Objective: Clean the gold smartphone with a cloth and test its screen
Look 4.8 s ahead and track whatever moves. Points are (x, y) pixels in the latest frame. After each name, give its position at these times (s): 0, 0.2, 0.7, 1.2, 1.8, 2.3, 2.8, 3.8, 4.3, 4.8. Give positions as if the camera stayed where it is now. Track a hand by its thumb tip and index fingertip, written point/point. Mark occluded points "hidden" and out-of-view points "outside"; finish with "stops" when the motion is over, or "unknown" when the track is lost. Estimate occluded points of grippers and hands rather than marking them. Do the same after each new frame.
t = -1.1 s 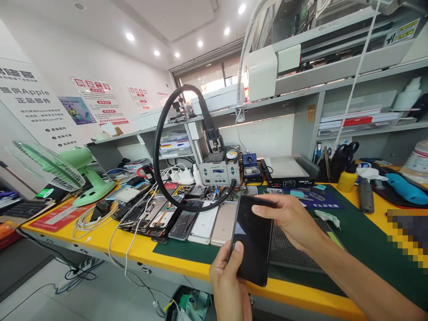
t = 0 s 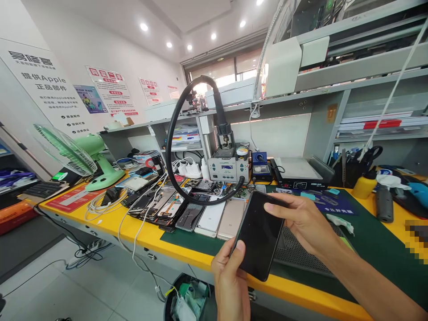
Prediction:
smartphone with black front and purple lock screen: (259, 235) (258, 233) (258, 233) (258, 236) (249, 228) (245, 231) stops
left hand: (245, 239)/(244, 233) (242, 237)/(241, 229) (242, 237)/(239, 231) (247, 236)/(246, 242) (234, 225)/(231, 221) (241, 225)/(229, 226) stops
right hand: (263, 205)/(257, 195) (264, 203)/(258, 195) (262, 208)/(257, 197) (261, 205)/(256, 200) (260, 223)/(259, 207) (257, 226)/(261, 217) (256, 229)/(262, 219) stops

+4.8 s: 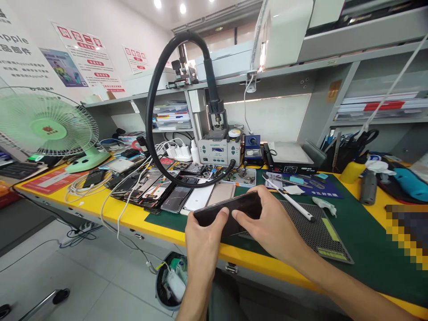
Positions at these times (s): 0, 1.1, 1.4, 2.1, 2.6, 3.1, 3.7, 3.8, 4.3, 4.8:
smartphone with black front and purple lock screen: (228, 215) (236, 227) (245, 203) (249, 201) (246, 197) (243, 198) stops
left hand: (223, 206)/(213, 208) (232, 223)/(231, 224) (244, 209)/(238, 209) (241, 214)/(245, 206) (239, 214)/(244, 199) (236, 212)/(240, 196) stops
right hand: (239, 211)/(246, 202) (246, 205)/(245, 190) (245, 191)/(243, 193) (246, 191)/(245, 195) (244, 206)/(243, 184) (239, 206)/(245, 186) (237, 207)/(243, 193) (239, 208)/(242, 193) (237, 207)/(243, 194) (235, 204)/(246, 194)

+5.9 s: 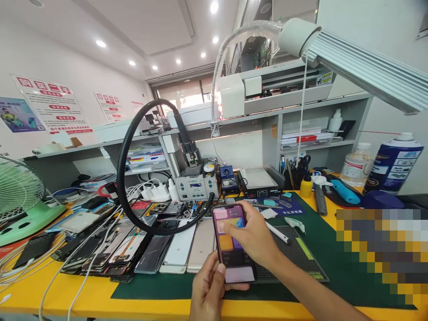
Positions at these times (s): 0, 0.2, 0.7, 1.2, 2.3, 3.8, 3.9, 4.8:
smartphone with black front and purple lock screen: (234, 244) (235, 244) (235, 247) (235, 246) (225, 239) (233, 222) (233, 221) (236, 219)
left hand: (224, 262)/(226, 247) (225, 263)/(227, 247) (225, 265)/(226, 249) (227, 265)/(230, 251) (220, 258)/(222, 245) (247, 253)/(236, 236) (248, 250)/(237, 236) (256, 250)/(243, 233)
right hand: (223, 224)/(227, 212) (225, 219)/(229, 218) (236, 199)/(248, 223) (222, 230)/(222, 203) (235, 204)/(221, 222) (240, 203)/(224, 207) (240, 203)/(224, 207) (243, 199)/(225, 207)

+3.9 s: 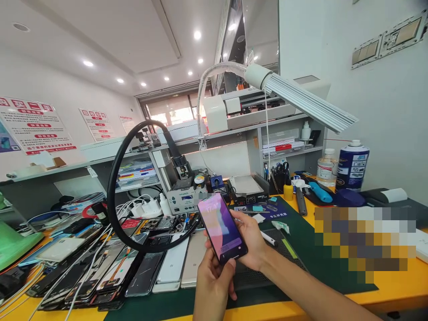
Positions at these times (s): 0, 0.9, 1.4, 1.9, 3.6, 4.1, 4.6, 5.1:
left hand: (236, 255)/(228, 243) (243, 253)/(232, 239) (246, 252)/(235, 237) (247, 250)/(235, 239) (225, 232)/(237, 247) (209, 234)/(234, 263) (225, 228)/(222, 247) (225, 235)/(221, 247)

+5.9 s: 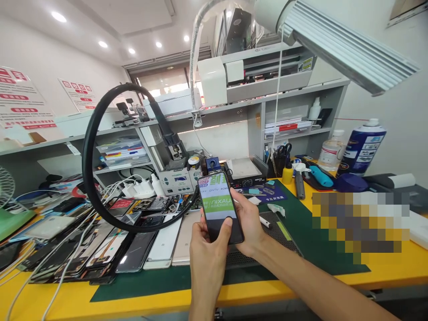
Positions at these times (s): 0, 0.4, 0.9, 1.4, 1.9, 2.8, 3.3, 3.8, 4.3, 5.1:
smartphone with black front and purple lock screen: (221, 209) (221, 210) (220, 211) (219, 212) (219, 213) (219, 214) (220, 215) (220, 214) (223, 213) (216, 225)
left hand: (228, 217)/(218, 223) (230, 218)/(217, 226) (231, 223)/(216, 229) (231, 225)/(216, 230) (231, 228)/(217, 231) (231, 229)/(220, 233) (235, 230)/(222, 230) (238, 234)/(223, 226) (211, 224)/(211, 251) (205, 227)/(208, 233)
right hand: (229, 189)/(210, 193) (228, 190)/(209, 192) (228, 190)/(209, 192) (228, 192)/(209, 195) (228, 192)/(207, 200) (226, 193)/(206, 199) (227, 193)/(206, 201) (227, 193)/(207, 200) (231, 192)/(210, 196) (224, 199)/(207, 208)

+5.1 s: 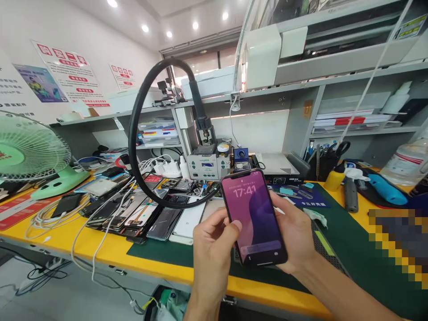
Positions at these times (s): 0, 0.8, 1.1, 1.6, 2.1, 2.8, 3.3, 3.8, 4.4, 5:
smartphone with black front and purple lock screen: (253, 218) (253, 217) (253, 217) (252, 217) (252, 218) (247, 219) (251, 208) (224, 199) (211, 216) (215, 219)
left hand: (241, 218)/(244, 225) (239, 215)/(235, 232) (240, 214)/(236, 231) (242, 212)/(243, 220) (239, 215)/(243, 213) (252, 248)/(245, 212) (247, 236)/(249, 244) (231, 231)/(233, 228) (247, 232)/(240, 222) (244, 233)/(246, 244)
right hand: (264, 193)/(246, 198) (265, 192)/(243, 198) (263, 191)/(243, 197) (260, 191)/(241, 196) (258, 191)/(239, 195) (251, 192)/(231, 203) (261, 186)/(237, 192) (238, 219)/(231, 197) (246, 211)/(232, 199) (243, 212)/(231, 201)

